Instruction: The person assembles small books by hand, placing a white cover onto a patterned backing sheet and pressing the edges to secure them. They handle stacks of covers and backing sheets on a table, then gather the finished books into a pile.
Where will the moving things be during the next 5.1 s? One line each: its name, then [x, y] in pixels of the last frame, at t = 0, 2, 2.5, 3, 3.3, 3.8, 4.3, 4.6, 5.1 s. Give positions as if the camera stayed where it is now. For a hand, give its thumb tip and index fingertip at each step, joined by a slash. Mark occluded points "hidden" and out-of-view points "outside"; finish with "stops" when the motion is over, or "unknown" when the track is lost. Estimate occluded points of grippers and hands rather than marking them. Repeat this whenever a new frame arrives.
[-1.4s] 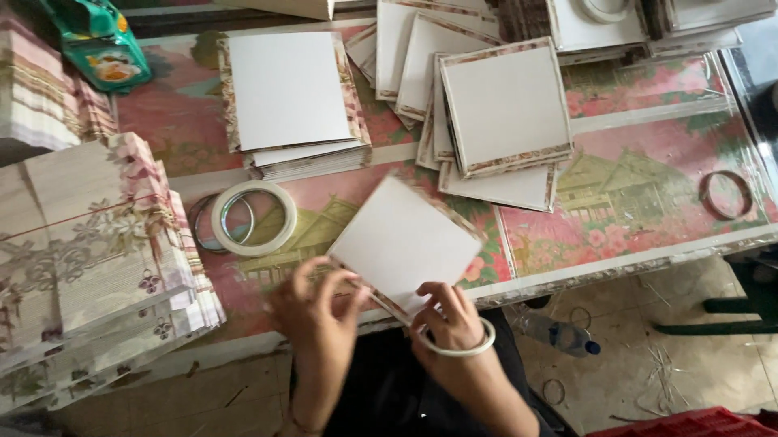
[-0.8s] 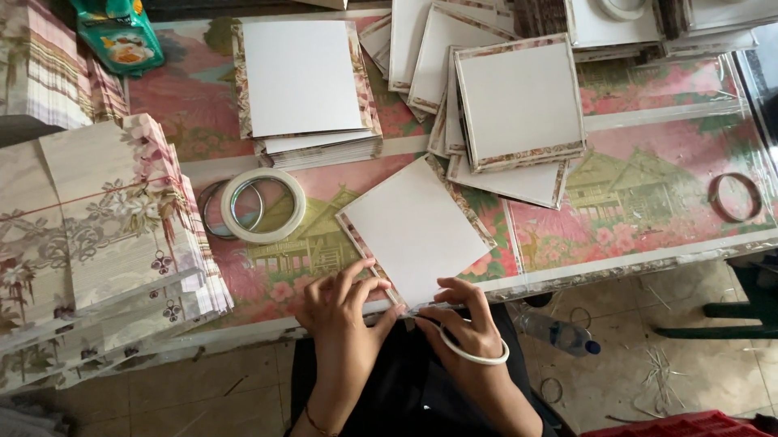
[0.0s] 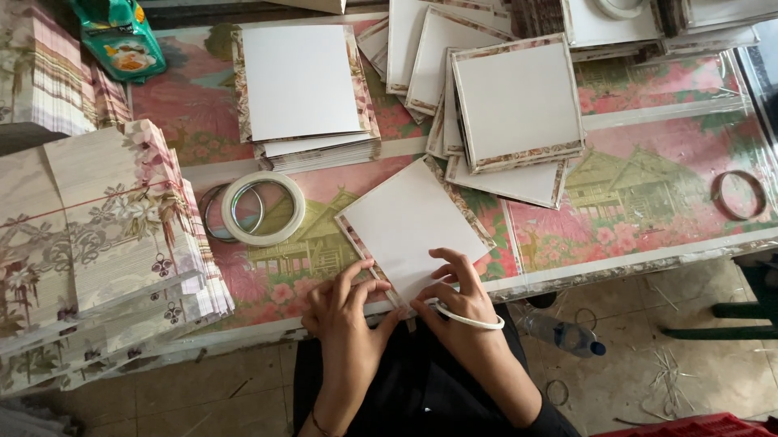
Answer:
thin white tape roll: [469, 317] hidden hidden hidden [490, 323] [489, 347] [493, 348] stops
white card with floral borders: [415, 233] [393, 237] [407, 241] [443, 251] [435, 229] stops
left hand: [402, 314]/[388, 295] [345, 286]/[328, 268] [385, 281]/[382, 292] [401, 285]/[400, 265] [399, 264]/[394, 244] [377, 228]/[378, 220] [387, 243]/[378, 222] [396, 260]/[379, 220] [413, 287]/[383, 225]

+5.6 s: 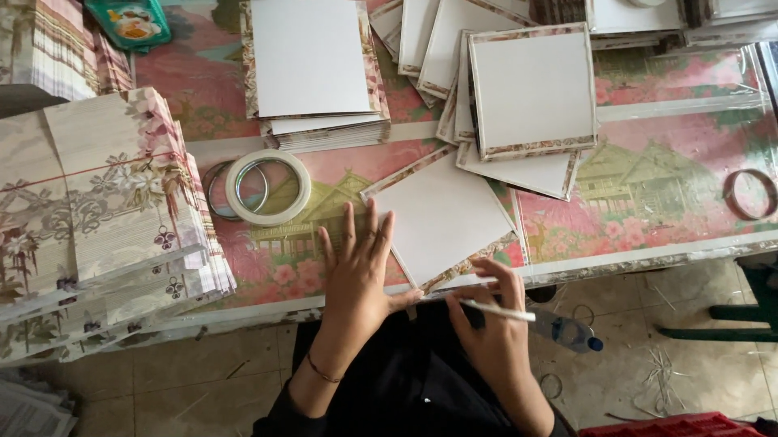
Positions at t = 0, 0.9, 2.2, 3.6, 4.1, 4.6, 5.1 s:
thin white tape roll: [496, 310] [495, 277] [560, 244] [534, 331] [723, 175] [572, 308] [468, 318]
white card with floral borders: [438, 220] [436, 220] [423, 227] [425, 263] [571, 64] [534, 78] [534, 78]
white card with floral borders: [310, 57] [310, 57] [310, 57] [310, 57] [310, 57] [382, 172] [430, 237]
left hand: [422, 294]/[389, 211] [433, 291]/[391, 222] [401, 295]/[365, 221] [487, 331]/[462, 265] [397, 210]/[356, 145] [422, 268]/[409, 221] [378, 283]/[374, 278]
right hand: [450, 297]/[455, 294] [437, 286]/[449, 285] [509, 249]/[516, 248] [484, 321]/[498, 302] [654, 131]/[712, 99] [519, 272]/[520, 267] [416, 301]/[419, 299]

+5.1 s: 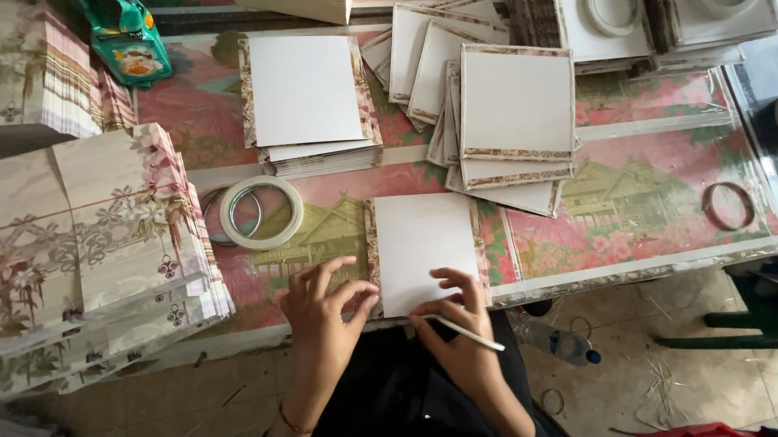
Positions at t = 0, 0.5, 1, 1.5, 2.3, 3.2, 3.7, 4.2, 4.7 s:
thin white tape roll: [466, 333] [447, 330] [448, 333] [550, 328] [507, 343] [485, 343] [480, 319] [571, 276] [562, 261]
white card with floral borders: [425, 255] [425, 252] [426, 251] [428, 251] [432, 243] [431, 238] stops
left hand: [376, 301]/[372, 296] [376, 310]/[374, 300] [377, 316]/[375, 298] [377, 317]/[373, 302] [374, 282]/[357, 266] [413, 312]/[402, 282] [424, 310]/[405, 283] [418, 314]/[404, 286] [416, 313]/[403, 286]
right hand: [414, 317]/[417, 316] [391, 316]/[395, 315] [394, 313]/[397, 314] [495, 303]/[501, 306] [464, 317]/[470, 316] [434, 314]/[437, 310] [429, 303]/[435, 301] [503, 262]/[511, 257] [505, 250]/[512, 251]

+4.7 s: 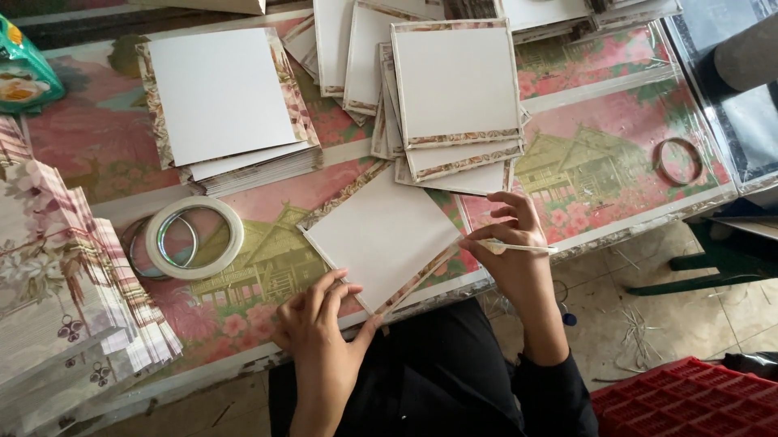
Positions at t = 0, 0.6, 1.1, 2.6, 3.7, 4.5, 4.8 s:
thin white tape roll: [518, 246] [473, 311] [415, 339] [450, 314] [508, 284] [426, 352] [438, 343]
white card with floral borders: [382, 238] [370, 251] [382, 241] [386, 243] [385, 239] stops
left hand: [378, 320]/[360, 294] [308, 313]/[267, 285] [356, 306]/[355, 299] [368, 320]/[358, 307] [352, 316]/[338, 304] [355, 307]/[354, 295] [367, 315]/[352, 295]
right hand: [461, 242]/[468, 241] [425, 310]/[430, 310] [367, 325]/[365, 317] [392, 306]/[398, 300] [460, 272]/[463, 268] [374, 334]/[368, 309] [385, 320]/[386, 316]

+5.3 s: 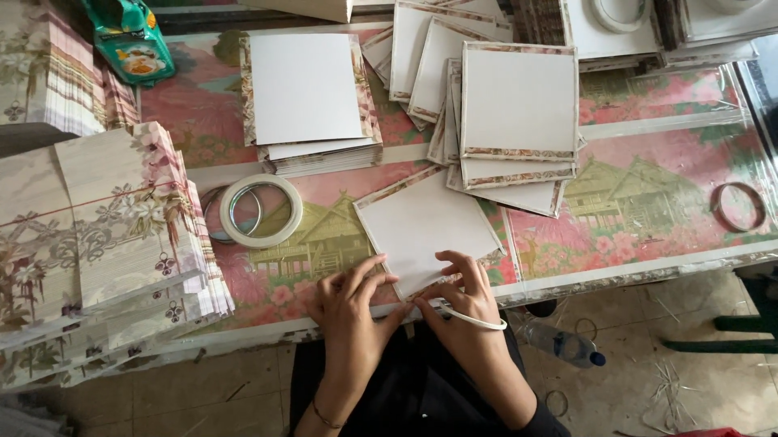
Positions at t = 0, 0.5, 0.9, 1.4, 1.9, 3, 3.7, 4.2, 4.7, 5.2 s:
thin white tape roll: [472, 317] [553, 274] [553, 271] [504, 307] [519, 318] [637, 224] hidden hidden [479, 335] [445, 328]
white card with floral borders: [428, 233] [426, 234] [425, 233] [402, 233] [401, 233] [511, 158] [511, 118] stops
white card with floral borders: [304, 89] [304, 89] [304, 89] [304, 89] [304, 89] [304, 89] [322, 107] [395, 248] [411, 245] [411, 244]
left hand: [411, 309]/[397, 283] [408, 309]/[398, 285] [409, 308]/[398, 285] [376, 290]/[355, 266] [453, 286]/[440, 254] [400, 286]/[372, 244] [342, 169]/[340, 152] [404, 292]/[408, 280] [365, 300]/[360, 297] [372, 315]/[367, 302]
right hand: [418, 298]/[427, 299] [496, 257]/[506, 254] [499, 256]/[507, 256] [461, 286]/[468, 282] [478, 287]/[481, 285] [590, 197]/[632, 179] unknown

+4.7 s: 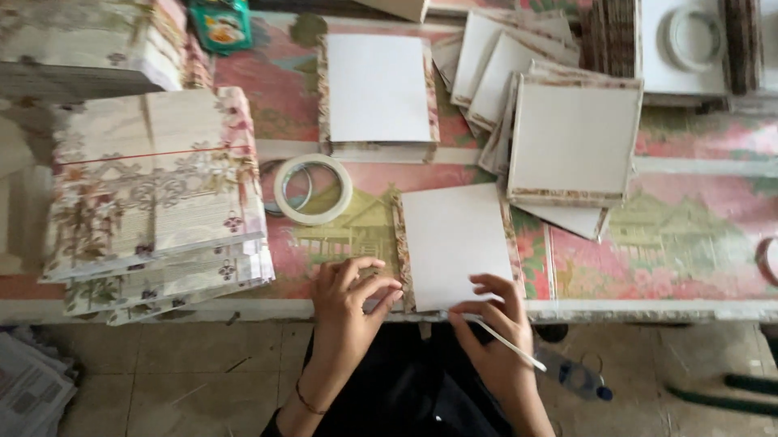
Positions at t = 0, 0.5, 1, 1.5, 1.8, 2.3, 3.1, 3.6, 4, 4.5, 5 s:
thin white tape roll: [511, 345] [475, 334] [475, 338] [592, 322] [581, 318] [543, 332] [481, 346] [498, 350] [495, 325] [493, 321] [593, 294]
left hand: [400, 293]/[397, 290] [403, 309]/[401, 295] [409, 311]/[401, 296] [408, 312]/[400, 296] [407, 312]/[399, 297] [384, 291]/[373, 271] [426, 286]/[421, 269] [424, 308]/[423, 269] [421, 309]/[425, 272] [426, 305]/[423, 268] [427, 307]/[423, 271]
right hand: [452, 315]/[453, 311] [419, 312]/[424, 312] [423, 309]/[425, 306] [529, 292]/[536, 291] [524, 289]/[532, 291] [501, 310]/[502, 309] [435, 316]/[441, 283] [453, 316]/[452, 310] [444, 302]/[452, 303] [444, 302]/[449, 300] [538, 277]/[545, 276]

